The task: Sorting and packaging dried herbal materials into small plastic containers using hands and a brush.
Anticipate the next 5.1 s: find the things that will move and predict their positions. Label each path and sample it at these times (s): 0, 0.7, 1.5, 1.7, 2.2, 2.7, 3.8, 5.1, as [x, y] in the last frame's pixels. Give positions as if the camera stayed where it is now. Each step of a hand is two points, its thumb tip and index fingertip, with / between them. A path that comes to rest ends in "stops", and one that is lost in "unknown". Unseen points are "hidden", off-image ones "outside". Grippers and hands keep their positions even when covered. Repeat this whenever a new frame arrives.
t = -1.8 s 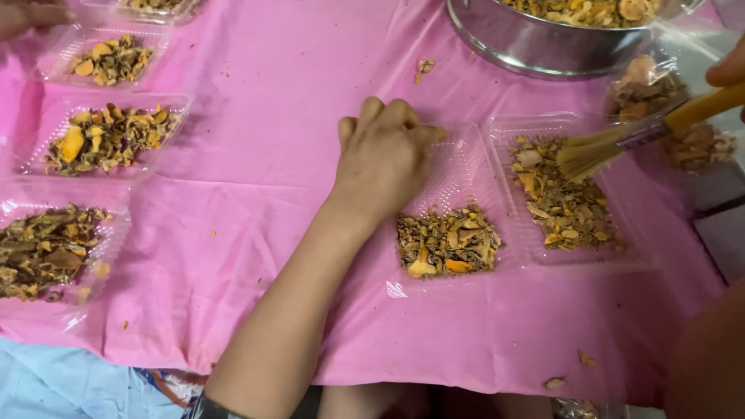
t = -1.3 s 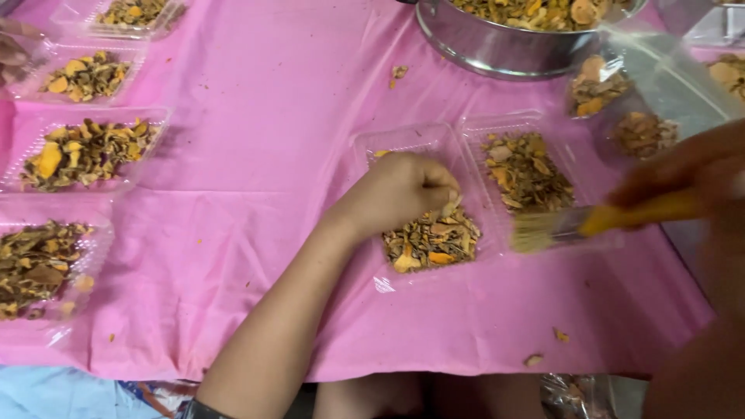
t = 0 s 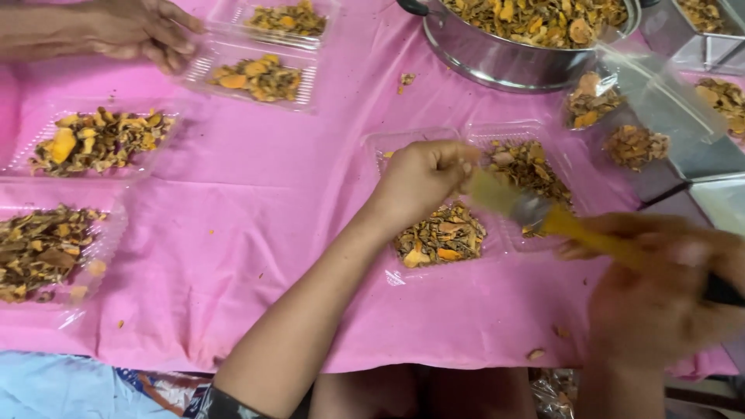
yellow-handled paintbrush: [588, 236] [583, 233] [565, 232] [543, 230] [586, 236] [553, 233] [597, 247] [626, 274]
broad orange dried herb slice: [469, 170] [486, 158] [481, 160] [492, 158] [473, 136] [467, 125] hidden hidden
left hand: [468, 165]/[483, 158] [484, 157]/[502, 143] [482, 154]/[492, 154] [486, 156]/[498, 173] [463, 137]/[474, 146] [459, 134]/[473, 130] [475, 178]/[460, 200] [478, 243]/[449, 234]
right hand: [694, 230]/[646, 247] [686, 246]/[619, 231] [641, 289]/[612, 278] [565, 288]/[555, 270] [697, 291]/[624, 265] [605, 231]/[585, 244] [678, 294]/[648, 286] [735, 312]/[685, 296]

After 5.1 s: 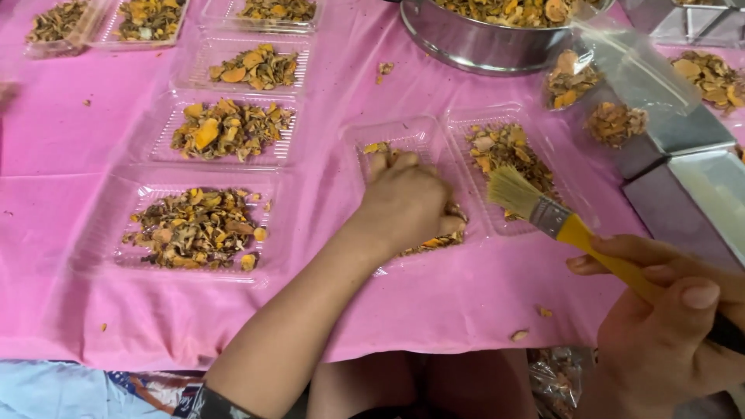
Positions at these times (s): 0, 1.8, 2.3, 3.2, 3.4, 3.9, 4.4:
yellow-handled paintbrush: [600, 250] [559, 264] [592, 267] [564, 260] [534, 251] [596, 248] [601, 248]
narrow tan dried herb strip: hidden [471, 178] [398, 142] hidden hidden hidden hidden
small yellow dried herb piece: hidden hidden hidden [456, 159] [463, 144] hidden hidden
left hand: [461, 229]/[432, 222] [457, 172]/[472, 160] [385, 141]/[400, 146] [455, 159]/[462, 156] [457, 151]/[463, 140] [453, 225]/[415, 215] [451, 224]/[431, 223]
right hand: [701, 281]/[658, 269] [632, 252]/[602, 267] [714, 280]/[656, 283] [633, 275]/[616, 285] [586, 264]/[575, 264] [691, 281]/[657, 275] [703, 275]/[661, 271]

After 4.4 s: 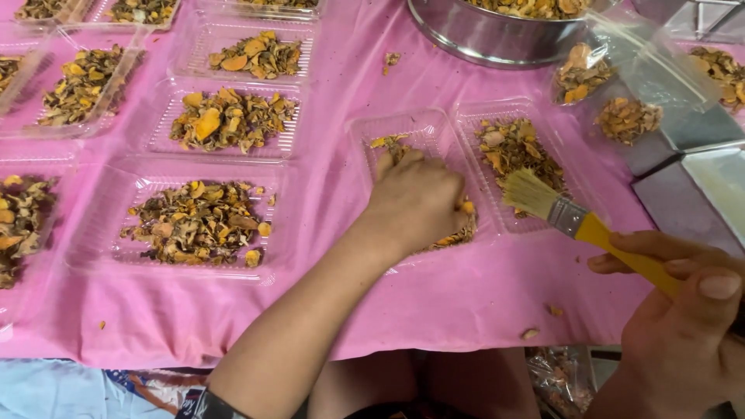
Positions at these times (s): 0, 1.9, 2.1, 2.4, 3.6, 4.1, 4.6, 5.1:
yellow-handled paintbrush: [617, 244] [627, 231] [603, 258] [593, 259] [613, 260] [610, 243] [542, 249] [586, 244]
yellow-orange dried herb slice: [467, 207] [491, 161] [485, 151] [459, 138] hidden hidden hidden hidden
thin orange dried herb sliver: hidden hidden hidden hidden hidden [453, 179] [460, 163] [424, 131]
left hand: [459, 219]/[438, 218] [484, 161]/[492, 150] [482, 157]/[488, 145] [451, 149]/[453, 153] [426, 221]/[418, 219] [457, 183]/[459, 177] [451, 160]/[470, 150] [415, 133]/[422, 140]
right hand: [726, 273]/[677, 268] [707, 274]/[666, 274] [702, 287]/[679, 278] [690, 276]/[644, 281] [728, 287]/[666, 269] [719, 275]/[659, 268] [607, 271]/[561, 249] [680, 292]/[624, 265]

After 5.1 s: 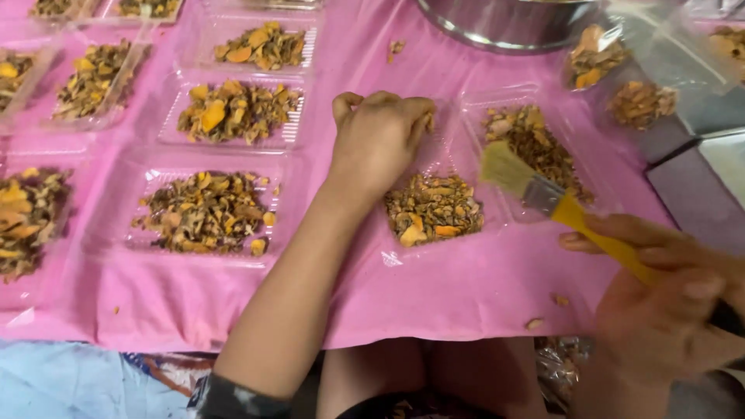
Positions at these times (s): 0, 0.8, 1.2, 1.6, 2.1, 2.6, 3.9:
yellow-handled paintbrush: [596, 233] [624, 237] [580, 238] [569, 222] [595, 260] [607, 226] [635, 249]
curled brown dried herb piece: hidden [462, 162] [465, 153] [474, 151] [476, 169] [476, 164] hidden
left hand: [421, 123]/[428, 131] [461, 160]/[470, 162] [468, 145]/[478, 139] [473, 151]/[482, 138] [472, 158]/[485, 163] [474, 156]/[477, 169] [435, 184]/[441, 204]
right hand: [694, 280]/[636, 254] [744, 286]/[681, 256] [658, 265]/[576, 237] [672, 287]/[624, 255] [694, 280]/[638, 271] [720, 286]/[676, 260] outside/[704, 271]

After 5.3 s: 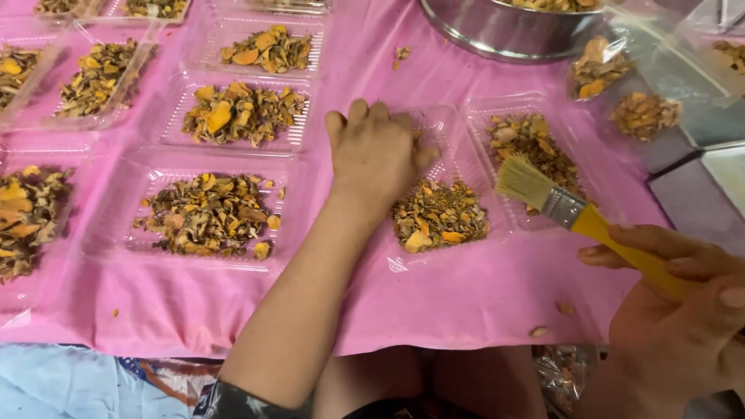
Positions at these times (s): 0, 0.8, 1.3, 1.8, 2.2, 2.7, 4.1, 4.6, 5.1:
yellow-handled paintbrush: [619, 242] [629, 250] [637, 248] [583, 264] [603, 255] [625, 261] [617, 252] [602, 242] [564, 241]
small tan dried herb piece: hidden hidden [469, 190] [484, 179] hidden hidden hidden hidden hidden
round tan dried herb slice: hidden hidden hidden hidden hidden hidden [472, 181] [471, 149] [464, 115]
left hand: [433, 145]/[398, 142] [446, 232]/[437, 223] [465, 187]/[466, 193] [480, 179]/[485, 181] [401, 125]/[406, 145] [422, 242]/[401, 213] [463, 177]/[491, 136] [468, 139]/[465, 91] [456, 110]/[450, 62]
right hand: [735, 287]/[670, 258] [744, 292]/[687, 276] [728, 287]/[664, 263] [731, 337]/[664, 308] [716, 302]/[665, 285] [739, 315]/[676, 285] [737, 312]/[686, 300] [719, 330]/[605, 271] [635, 264]/[588, 252]

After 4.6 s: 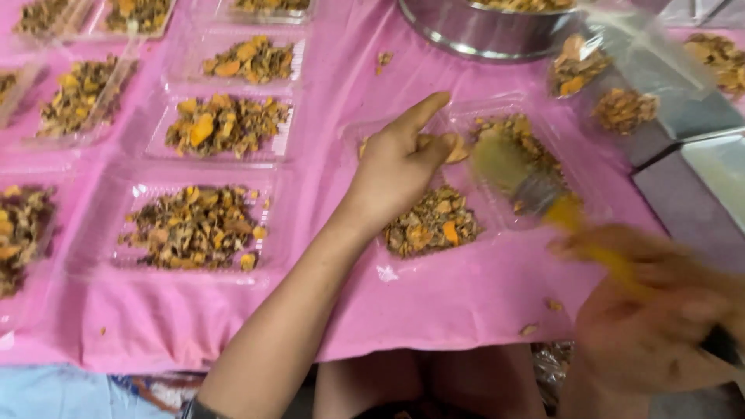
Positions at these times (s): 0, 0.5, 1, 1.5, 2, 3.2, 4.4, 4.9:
yellow-handled paintbrush: [588, 239] [551, 239] [613, 245] [573, 247] [585, 260] [547, 271] [613, 261] [580, 273]
round tan dried herb slice: [455, 149] [446, 115] [371, 140] [371, 140] hidden hidden hidden hidden
pale orange dried herb slice: hidden hidden hidden [464, 186] [450, 147] hidden hidden hidden
left hand: [452, 138]/[447, 90] [439, 110]/[431, 62] [453, 234]/[421, 218] [448, 181]/[457, 192] [436, 147]/[448, 149] [456, 174]/[479, 161] [430, 212]/[414, 209] [437, 178]/[433, 191]
right hand: [704, 325]/[593, 267] [621, 259]/[576, 248] [723, 291]/[667, 267] [617, 266]/[596, 241] [662, 316]/[606, 276] [621, 310]/[578, 280] [732, 316]/[668, 301] [673, 306]/[585, 288]

